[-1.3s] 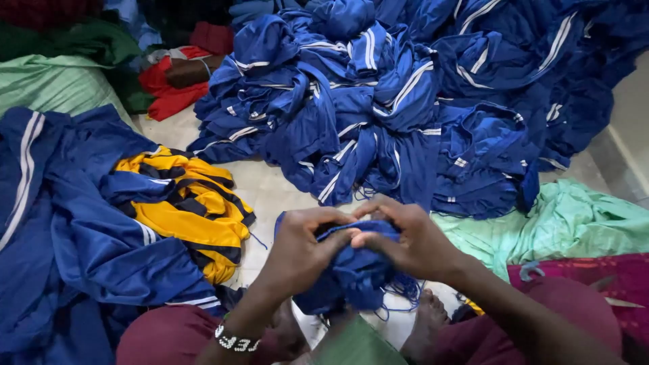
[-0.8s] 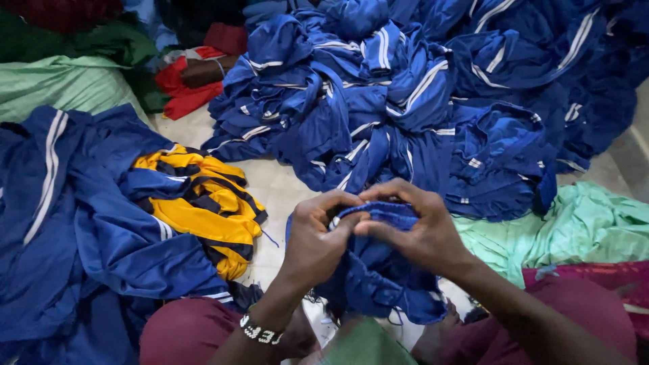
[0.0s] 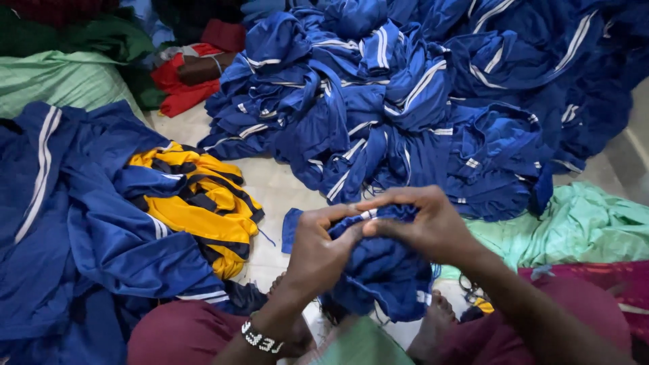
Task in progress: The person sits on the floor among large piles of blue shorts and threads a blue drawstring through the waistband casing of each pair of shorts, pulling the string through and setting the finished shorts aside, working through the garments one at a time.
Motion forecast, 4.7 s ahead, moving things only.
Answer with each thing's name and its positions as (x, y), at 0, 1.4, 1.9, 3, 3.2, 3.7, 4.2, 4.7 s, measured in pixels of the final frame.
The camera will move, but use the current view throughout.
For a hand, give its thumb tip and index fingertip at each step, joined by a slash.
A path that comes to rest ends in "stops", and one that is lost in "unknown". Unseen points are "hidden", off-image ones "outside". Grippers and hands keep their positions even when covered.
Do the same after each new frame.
blue shorts with white stripes: (377, 262) (382, 260) (380, 235) (373, 257) (366, 262) (383, 245) (375, 232) (382, 255)
blue drawstring: hidden hidden (402, 289) (413, 235) (419, 249) (387, 301) (411, 285) hidden
left hand: (366, 230)/(370, 221) (388, 225)/(365, 249) (349, 207)/(334, 238) (358, 225)/(355, 225) (347, 216)/(352, 221) (366, 215)/(369, 211) (319, 224)/(343, 197) (370, 233)/(375, 221)
right hand: (363, 233)/(362, 211) (423, 171)/(374, 201) (432, 180)/(427, 191) (418, 291)/(380, 220) (431, 233)/(428, 169) (378, 214)/(381, 197) (426, 181)/(431, 186) (382, 223)/(383, 209)

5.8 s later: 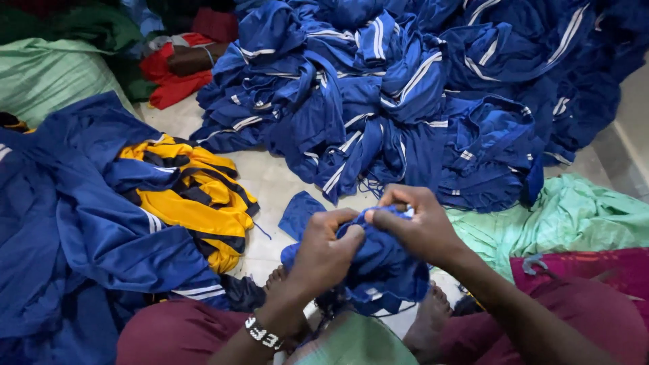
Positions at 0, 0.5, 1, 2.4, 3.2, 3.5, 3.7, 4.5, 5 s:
blue shorts with white stripes: (380, 264) (381, 266) (382, 242) (374, 260) (375, 262) (371, 233) (383, 259) (385, 267) (380, 272)
left hand: (357, 232)/(376, 230) (364, 229)/(375, 230) (369, 206)/(355, 245) (360, 234)/(371, 216) (361, 234)/(363, 212) (308, 224)/(331, 205) (375, 227)/(378, 221) (374, 236)/(381, 239) (389, 229)/(381, 245)
right hand: (369, 222)/(378, 223) (372, 199)/(384, 223) (422, 190)/(421, 204) (377, 225)/(375, 214) (368, 230)/(368, 217) (416, 184)/(421, 188) (394, 202)/(404, 206) (380, 217)/(391, 218) (391, 201)/(380, 218)

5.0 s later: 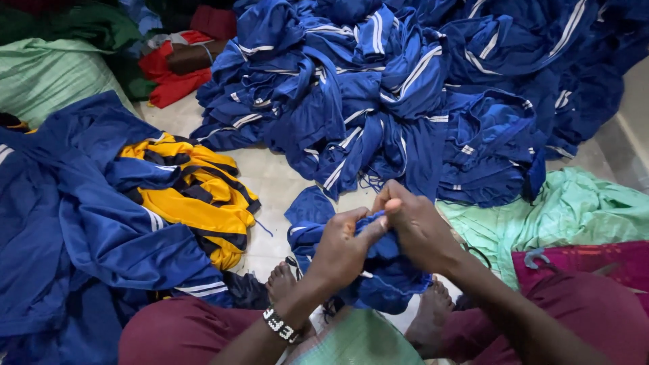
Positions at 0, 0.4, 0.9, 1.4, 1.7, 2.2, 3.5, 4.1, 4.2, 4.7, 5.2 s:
blue shorts with white stripes: (380, 269) (387, 253) (392, 245) (390, 253) (394, 267) (388, 253) (391, 255) (390, 258) (387, 249) (384, 260) (384, 250)
blue drawstring: hidden (425, 248) (412, 292) (420, 272) (414, 281) (400, 300) (394, 304) (404, 303) (406, 300) (391, 304) (398, 300)
left hand: (389, 225)/(382, 242) (369, 219)/(379, 240) (381, 241)/(378, 270) (363, 239)/(360, 252) (369, 231)/(372, 222) (377, 215)/(382, 214) (383, 228)/(385, 223) (371, 225)/(367, 197) (348, 225)/(370, 206) (388, 227)/(394, 221) (377, 202)/(362, 242)
right hand: (391, 197)/(380, 214) (404, 199)/(404, 209) (431, 196)/(426, 191) (470, 236)/(454, 191) (396, 228)/(396, 221) (394, 211)/(391, 204) (405, 210)/(413, 216) (390, 222)/(390, 212) (404, 210)/(404, 197) (398, 210)/(399, 217) (413, 188)/(406, 221)

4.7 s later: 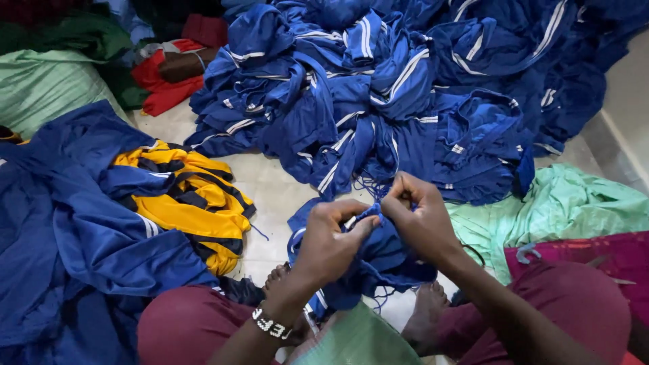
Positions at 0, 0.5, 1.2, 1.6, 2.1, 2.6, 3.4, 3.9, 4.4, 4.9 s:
blue shorts with white stripes: (373, 255) (374, 246) (384, 223) (369, 226) (385, 239) (369, 219) (375, 244) (373, 214) (379, 242) (369, 260)
blue drawstring: (381, 298) (388, 294) (409, 253) (407, 268) (412, 265) (415, 262) (409, 257) (406, 255) (416, 264) (418, 264)
left hand: (376, 223)/(382, 217) (365, 199)/(351, 238) (368, 215)/(369, 253) (339, 189)/(347, 211) (378, 196)/(376, 191) (320, 203)/(339, 188) (370, 205)/(371, 203) (300, 203)/(326, 192) (379, 220)/(379, 209) (352, 227)/(358, 215)
right hand: (386, 206)/(387, 213) (400, 184)/(395, 216) (449, 171)/(453, 172) (431, 228)/(407, 165) (382, 176)/(381, 181) (414, 161)/(418, 167) (382, 184)/(379, 185) (424, 161)/(429, 169) (408, 172)/(411, 186) (361, 216)/(364, 204)

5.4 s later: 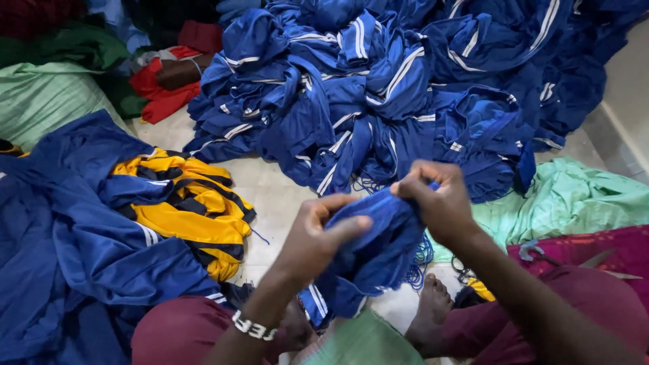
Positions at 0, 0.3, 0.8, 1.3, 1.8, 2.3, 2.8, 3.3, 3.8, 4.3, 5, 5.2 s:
blue shorts with white stripes: (370, 248) (368, 258) (372, 228) (371, 273) (366, 254) (351, 234) (354, 248) (367, 237) (374, 236) (371, 256) (380, 254) (383, 246)
blue drawstring: (418, 264) (412, 275) (406, 264) (414, 277) (408, 257) (400, 245) (399, 252) (404, 272) (410, 276) hidden hidden hidden
left hand: (370, 230)/(376, 214) (366, 220)/(367, 230) (338, 243)/(363, 212) (371, 229)/(371, 242) (354, 208)/(341, 249) (325, 214)/(340, 235) (353, 217)/(368, 222) (353, 223)/(362, 200) (327, 224)/(345, 210) (357, 221)/(366, 218) (368, 217)/(374, 223) (365, 213)/(376, 220)
right hand: (396, 187)/(403, 198) (352, 220)/(351, 197) (400, 188)/(401, 184) (356, 208)/(370, 228) (381, 196)/(391, 216) (421, 191)/(417, 184) (401, 251)/(368, 160) (370, 192)/(377, 190) (391, 188)/(390, 183) (364, 228)/(362, 204) (396, 194)/(401, 194) (401, 190)/(404, 188)

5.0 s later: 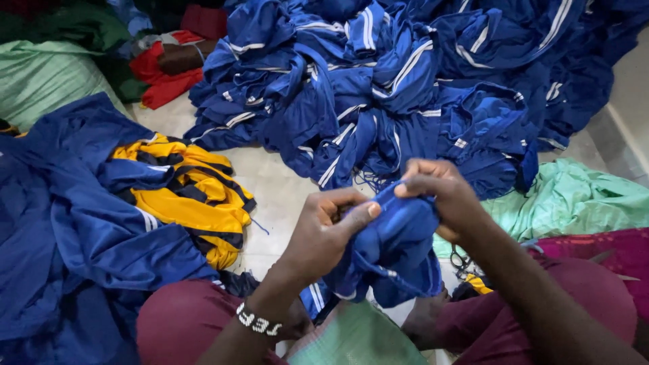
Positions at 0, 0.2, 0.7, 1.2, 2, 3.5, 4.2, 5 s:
blue shorts with white stripes: (385, 248) (389, 241) (384, 248) (359, 249) (375, 238) (286, 222) (371, 236) (371, 233)
blue drawstring: hidden hidden hidden (410, 251) (413, 235) (406, 229) (410, 239) (416, 258)
thin metal threading needle: hidden hidden hidden (339, 134) (414, 140) hidden (391, 139) (401, 145)
left hand: (376, 211)/(381, 218) (373, 207)/(384, 214) (371, 198)/(373, 187) (364, 142)/(332, 126) (397, 183)/(374, 146) (210, 164)/(214, 174) (341, 203)/(341, 197) (340, 204)/(345, 188)
right hand: (402, 189)/(408, 189) (408, 184)/(411, 183) (385, 187)/(392, 194) (368, 143)/(351, 156) (416, 125)/(386, 139) (576, 71)/(570, 93) (389, 174)/(403, 167) (382, 176)/(406, 169)

